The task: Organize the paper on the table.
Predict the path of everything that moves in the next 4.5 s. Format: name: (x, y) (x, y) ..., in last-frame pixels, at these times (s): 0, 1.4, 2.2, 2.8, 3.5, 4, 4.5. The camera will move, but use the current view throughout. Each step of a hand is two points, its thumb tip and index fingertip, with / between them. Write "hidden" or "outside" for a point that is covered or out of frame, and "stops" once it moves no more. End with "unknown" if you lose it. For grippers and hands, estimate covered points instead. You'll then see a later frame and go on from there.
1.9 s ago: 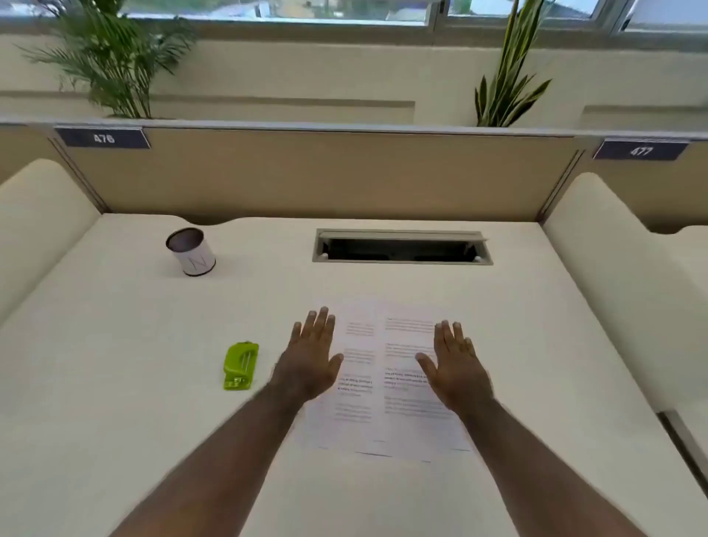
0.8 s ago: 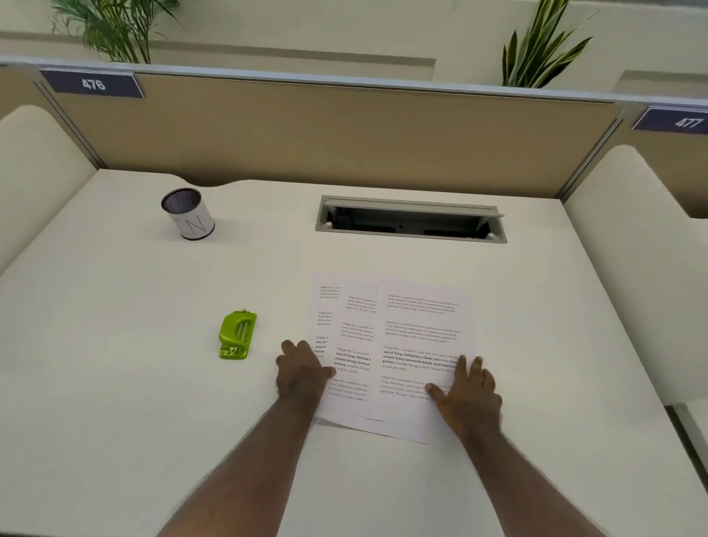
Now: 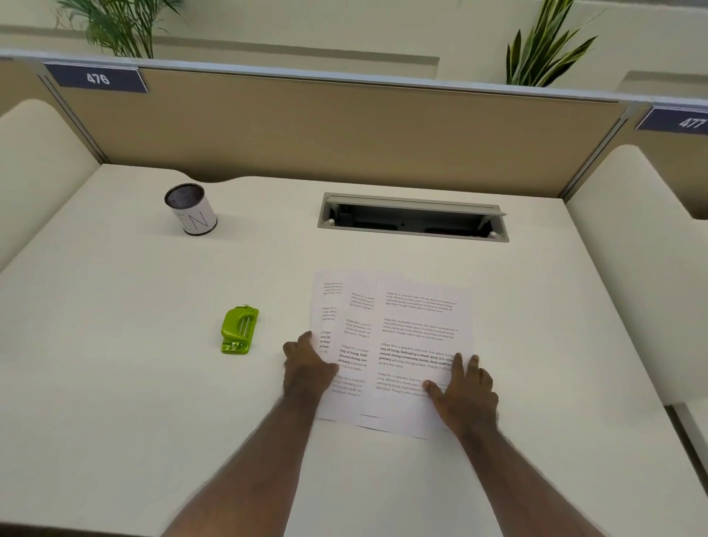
stack of printed paper sheets: (389, 352) (388, 361) (395, 291) (387, 313) (373, 288) (382, 302) (395, 318)
left hand: (336, 366)/(310, 338) (337, 361)/(341, 347) (346, 288)/(352, 277) (360, 312)/(357, 292) (347, 296)/(345, 290) (321, 297)/(326, 287) (318, 301)/(321, 290)
right hand: (427, 379)/(461, 353) (417, 363)/(447, 339) (432, 321)/(430, 309) (410, 325)/(412, 311) (423, 317)/(439, 293) (442, 339)/(439, 327) (464, 329)/(464, 319)

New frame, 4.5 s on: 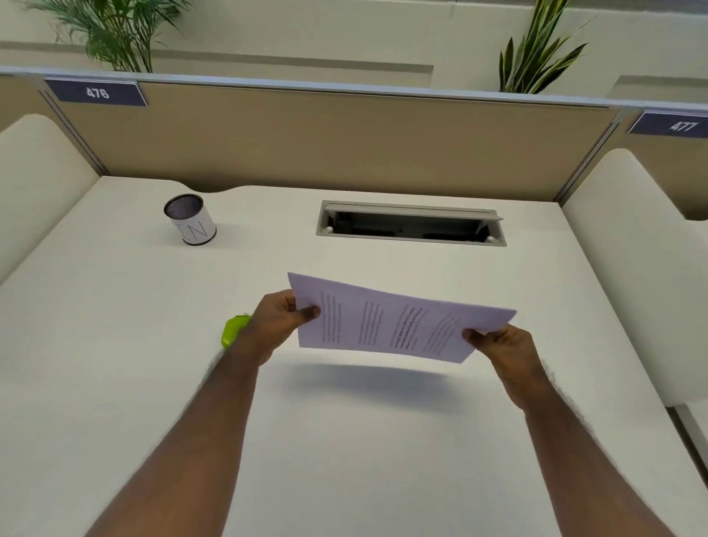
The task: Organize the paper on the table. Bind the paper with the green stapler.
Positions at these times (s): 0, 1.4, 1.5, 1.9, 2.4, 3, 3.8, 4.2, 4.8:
stack of printed paper sheets: (394, 324) (395, 308) (393, 317) (363, 294) (395, 309) (386, 331) (384, 340) (382, 356) (377, 360)
green stapler (hole punch): (234, 331) (234, 331) (234, 331) (234, 331) (234, 331) (234, 331) (234, 331) (239, 337) (272, 339)
left hand: (317, 309)/(320, 298) (349, 303)/(354, 296) (348, 315)/(353, 306) (328, 299)/(329, 291) (304, 311)/(313, 302) (315, 333)/(319, 325) (348, 382)/(347, 373) (231, 330)/(214, 324) (271, 339)/(268, 346)
right hand: (463, 334)/(463, 325) (427, 328)/(426, 317) (424, 336)/(424, 323) (424, 327)/(458, 309) (446, 336)/(444, 324) (447, 343)/(447, 333) (408, 358)/(407, 345) (412, 371)/(409, 362) (404, 377)/(400, 367)

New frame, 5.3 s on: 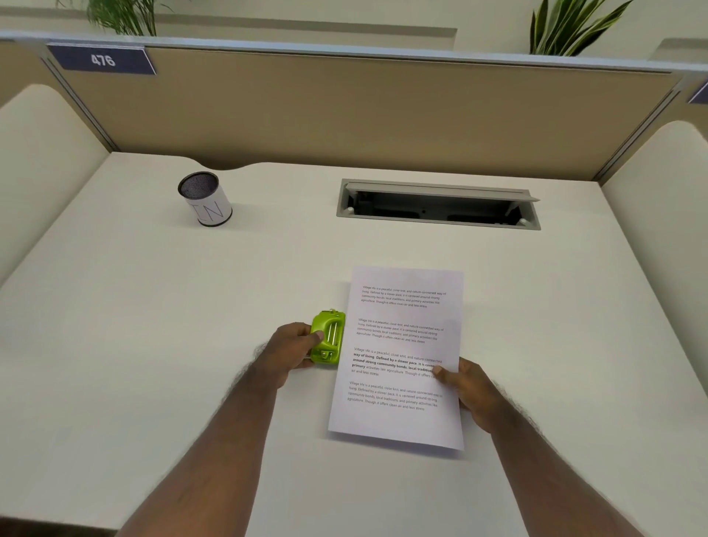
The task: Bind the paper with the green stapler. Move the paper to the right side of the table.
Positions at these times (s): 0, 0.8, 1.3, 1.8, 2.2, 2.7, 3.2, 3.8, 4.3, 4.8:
stack of printed paper sheets: (402, 353) (398, 355) (397, 356) (397, 355) (397, 356) (414, 353) (427, 355) (441, 343) (487, 323) (513, 304)
green stapler (hole punch): (327, 338) (341, 345) (341, 345) (342, 345) (342, 343) (279, 329) (258, 335) stops
left hand: (320, 334)/(319, 340) (341, 345)/(335, 341) (345, 349)/(341, 347) (343, 352)/(338, 347) (346, 344)/(334, 334) (277, 328)/(270, 331) (252, 333)/(245, 336) (386, 336)/(381, 326) (431, 323)/(443, 317) (469, 300)/(475, 293)
right hand: (433, 369)/(427, 360) (430, 369)/(425, 361) (429, 370)/(423, 361) (429, 370)/(424, 361) (430, 371)/(425, 362) (448, 372)/(443, 359) (461, 374)/(457, 361) (478, 362)/(470, 350) (548, 342)/(538, 328) (572, 327)/(569, 316)

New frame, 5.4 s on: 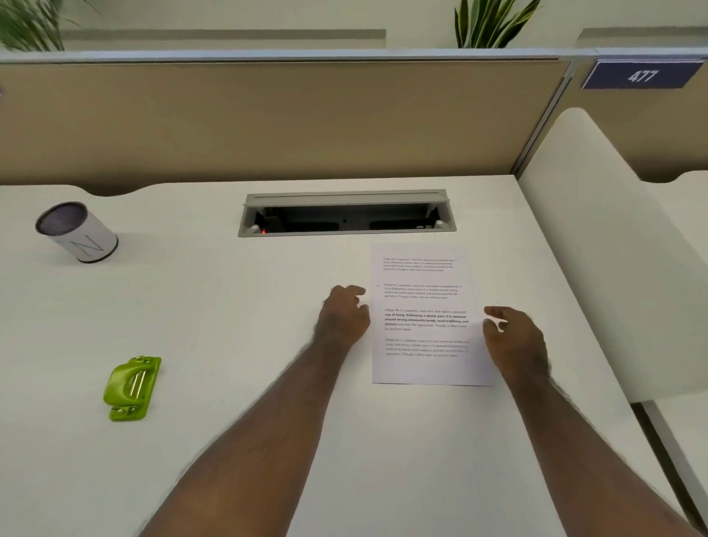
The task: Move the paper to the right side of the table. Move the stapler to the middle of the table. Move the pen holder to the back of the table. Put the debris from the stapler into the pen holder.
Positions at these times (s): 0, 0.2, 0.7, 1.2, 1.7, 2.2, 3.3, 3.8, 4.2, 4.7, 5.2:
left hand: (361, 307)/(363, 292) (321, 327)/(325, 306) (160, 362)/(165, 337) (183, 351)/(187, 338) (186, 337)/(189, 343) (180, 338)/(183, 343) (14, 252)/(28, 262) (28, 215)/(43, 225) (31, 215)/(53, 212) (20, 227)/(33, 220) (79, 351)/(78, 326)
right hand: (491, 322)/(486, 310) (445, 327)/(439, 314) (266, 387)/(263, 371) (221, 390)/(229, 391) (230, 391)/(229, 392) (230, 394)/(229, 396) (104, 256)/(96, 266) (66, 213)/(68, 223) (69, 216)/(62, 215) (54, 205)/(55, 205) (184, 303)/(178, 301)

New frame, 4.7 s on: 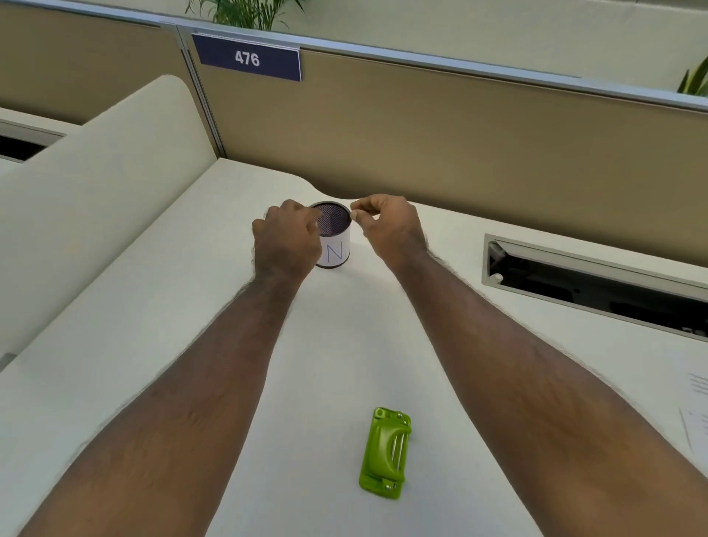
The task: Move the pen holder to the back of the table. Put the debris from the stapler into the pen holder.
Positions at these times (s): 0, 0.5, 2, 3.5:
left hand: (308, 223)/(313, 216) (331, 381)/(327, 347) (339, 425)/(326, 384) (342, 422)/(331, 390)
right hand: (355, 210)/(351, 209) (485, 372)/(481, 369) (493, 469)/(494, 481) (341, 217)/(336, 221)

